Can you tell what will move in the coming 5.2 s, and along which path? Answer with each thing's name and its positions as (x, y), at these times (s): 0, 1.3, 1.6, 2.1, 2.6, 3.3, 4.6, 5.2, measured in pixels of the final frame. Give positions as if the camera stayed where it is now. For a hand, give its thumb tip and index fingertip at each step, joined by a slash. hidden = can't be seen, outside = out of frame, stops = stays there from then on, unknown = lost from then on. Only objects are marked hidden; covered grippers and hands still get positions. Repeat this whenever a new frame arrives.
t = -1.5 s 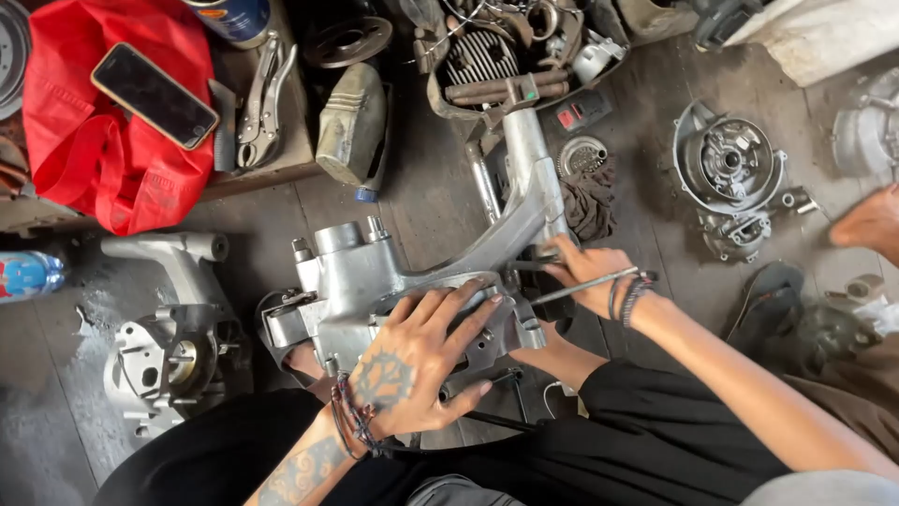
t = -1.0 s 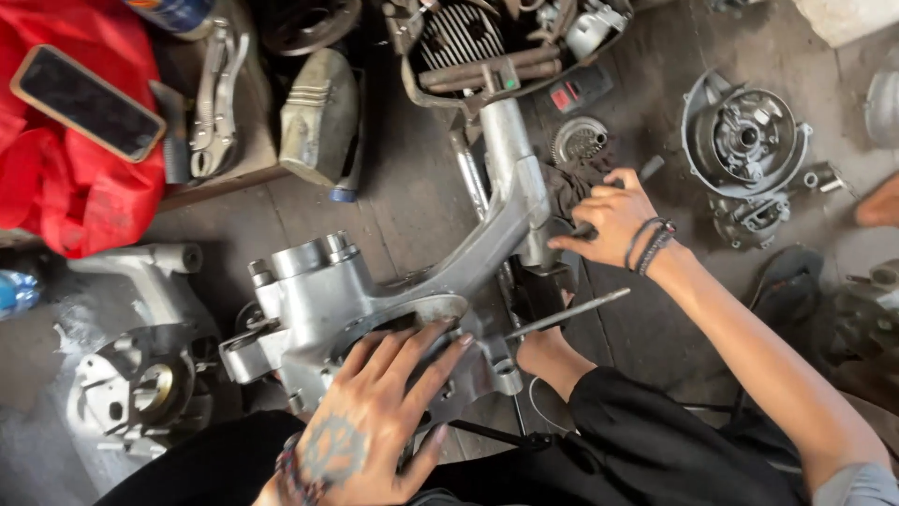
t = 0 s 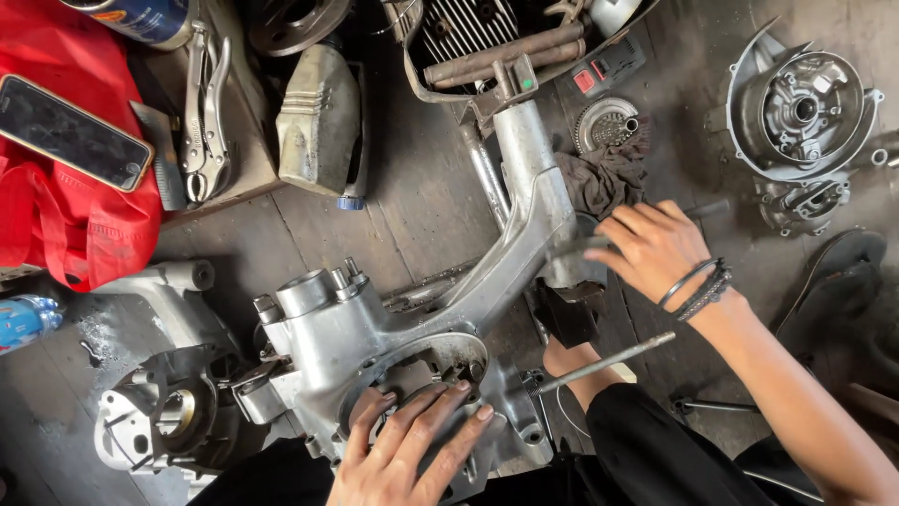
silver engine crankcase with swingarm: (421, 342) (389, 432) (391, 425) (399, 417) (394, 420) (386, 426) (396, 431) (393, 424)
long curved metal file: (639, 229) (636, 215) (631, 210) (625, 217) (636, 208) (632, 202) (636, 195) (596, 213)
left hand: (462, 453)/(485, 401) (455, 473)/(476, 411) (454, 467)/(477, 405) (455, 463)/(473, 394) (453, 477)/(473, 401) (449, 485)/(467, 405) (446, 493)/(468, 416) (449, 493)/(469, 415)
right hand: (585, 252)/(604, 236) (582, 231)/(609, 223) (577, 225)/(608, 222) (570, 246)/(590, 225) (584, 227)/(607, 219) (569, 237)/(594, 221) (578, 236)/(609, 228) (546, 264)/(580, 245)

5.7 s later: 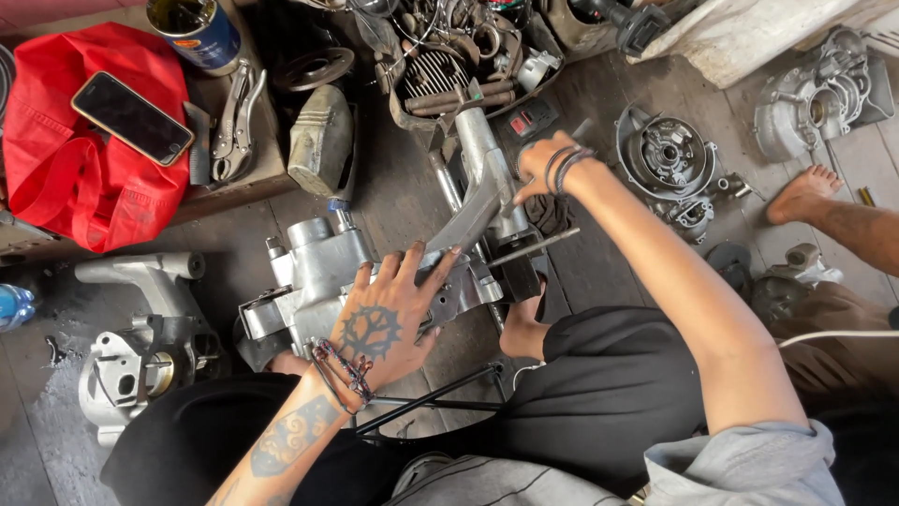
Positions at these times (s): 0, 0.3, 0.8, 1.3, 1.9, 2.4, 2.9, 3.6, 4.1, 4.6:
long curved metal file: (548, 160) (555, 159) (556, 158) (535, 168) (548, 153) (548, 150) (539, 140) (538, 111) (511, 102) (522, 99)
right hand: (512, 201)/(538, 191) (517, 202)/(540, 189) (519, 199)/(547, 190) (499, 209)/(532, 195) (507, 175)/(534, 176) (506, 164)/(533, 169) (507, 141)/(526, 158) (494, 110)/(519, 121) (478, 142)/(497, 123) (485, 145)/(509, 128)

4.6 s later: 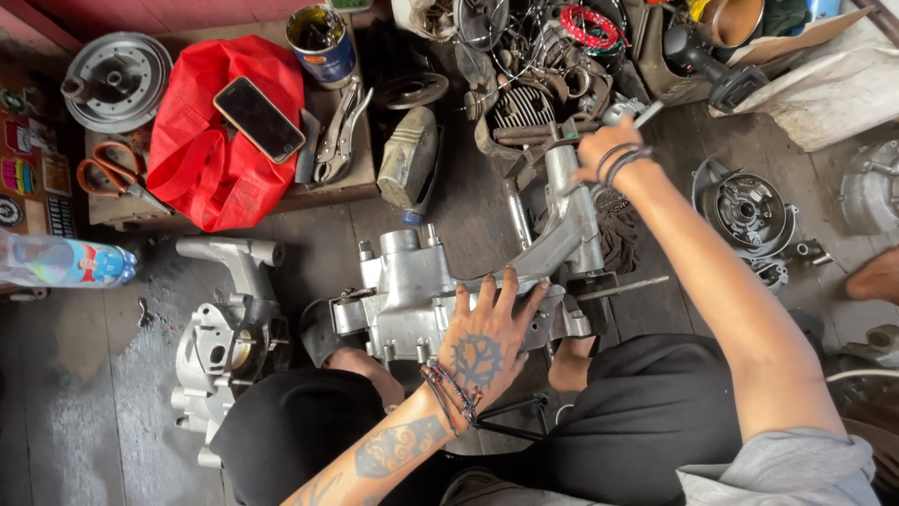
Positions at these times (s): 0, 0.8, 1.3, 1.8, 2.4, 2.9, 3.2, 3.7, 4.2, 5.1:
long curved metal file: (612, 143) (648, 172) (647, 176) (610, 161) (582, 140) (531, 180) (541, 179) (545, 177) (545, 177) (541, 186)
left hand: (520, 357)/(544, 283) (519, 356)/(540, 283) (543, 367)/(540, 285) (570, 182)/(557, 161) (556, 171)/(574, 155) (546, 190)/(556, 193) (552, 184)/(578, 183) (557, 179)/(575, 184) (558, 177)/(575, 184) (553, 186)/(567, 188)
right hand: (569, 181)/(594, 169) (599, 179)/(618, 184) (608, 176)/(626, 185) (601, 169)/(605, 146) (594, 138)/(596, 125) (571, 124)/(568, 107) (573, 129)/(573, 114) (569, 129)/(568, 110) (570, 128)/(569, 110) (576, 229)/(565, 224)

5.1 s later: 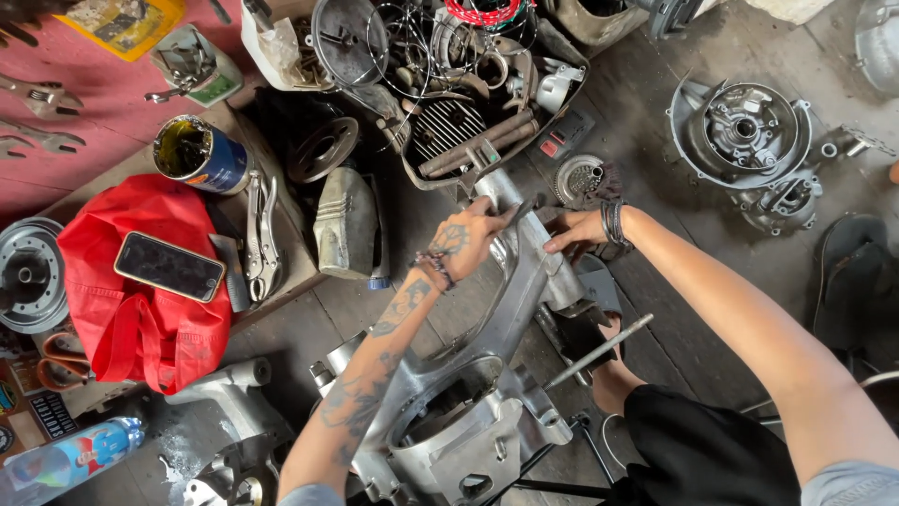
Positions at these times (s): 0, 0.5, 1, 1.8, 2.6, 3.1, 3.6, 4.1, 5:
long curved metal file: (480, 235) (479, 232) (475, 219) (483, 225) (478, 234) (479, 224) (476, 231) (472, 241) (461, 230)
left hand: (493, 231)/(512, 225) (498, 230)/(512, 227) (509, 217)/(509, 220) (513, 214)/(530, 200) (499, 227)/(519, 208) (489, 220)/(506, 194) (489, 230)/(507, 203) (483, 243)/(503, 216) (474, 228)/(496, 201)

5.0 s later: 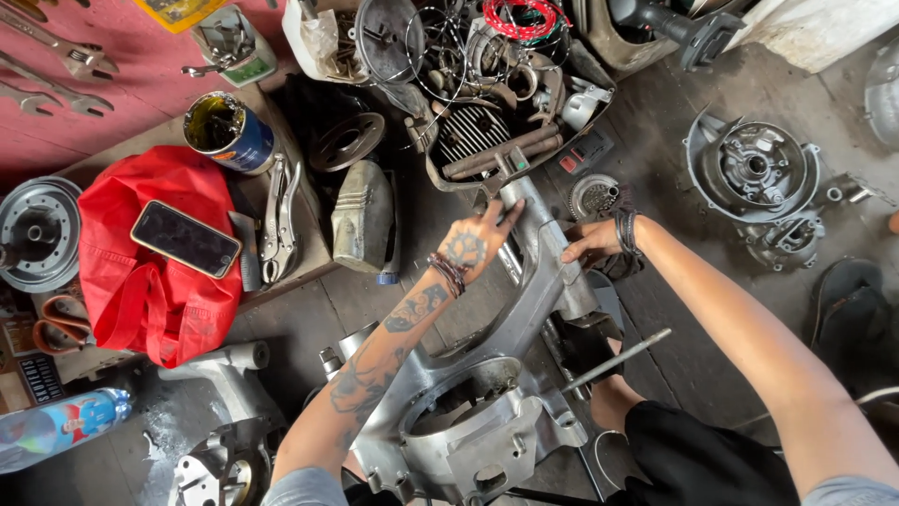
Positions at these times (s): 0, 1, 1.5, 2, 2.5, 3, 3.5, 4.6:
long curved metal file: (483, 231) (490, 220) (502, 206) (497, 215) (553, 201) (545, 223) (547, 227) (575, 242)
left hand: (496, 230)/(520, 205) (502, 220)/(524, 192) (523, 205)/(534, 194) (512, 216)/(524, 190) (560, 199)/(548, 176) (555, 249)/(523, 174) (560, 275)/(518, 182) (562, 274)/(518, 183)
right hand: (564, 260)/(555, 245) (565, 254)/(559, 240) (566, 256)/(563, 240) (554, 258)/(568, 223) (550, 174)/(559, 163) (579, 195)/(561, 178) (561, 206)/(550, 187) (578, 228)/(566, 208)

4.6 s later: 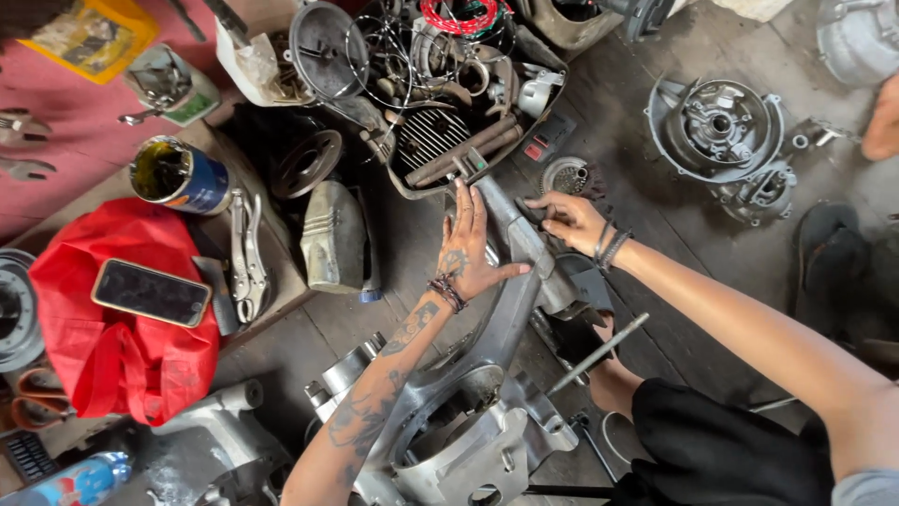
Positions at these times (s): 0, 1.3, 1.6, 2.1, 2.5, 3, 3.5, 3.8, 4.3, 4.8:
silver engine crankcase with swingarm: (444, 374) (454, 378) (455, 374) (451, 374) (464, 372) (470, 368) (454, 377) (440, 406) (448, 483) (443, 452)
long curved metal file: (545, 236) (546, 225) (541, 214) (535, 215) (543, 188) (542, 194) (531, 243) (561, 276) (711, 429) outside
left hand: (534, 274)/(476, 187) (535, 276)/(475, 189) (534, 275)/(475, 188) (530, 276)/(474, 190) (510, 272)/(467, 185) (494, 280)/(458, 193) (417, 307)/(405, 256) (387, 389)/(369, 328) outside/(437, 447) (493, 494)/(447, 415)
right hand: (546, 221)/(531, 203) (537, 208)/(527, 193) (527, 197)/(518, 182) (524, 195)/(512, 181) (508, 194)/(486, 197) (509, 209)/(491, 214) (521, 270)/(516, 281) (533, 306)/(505, 298) (699, 395)/(718, 351) outside

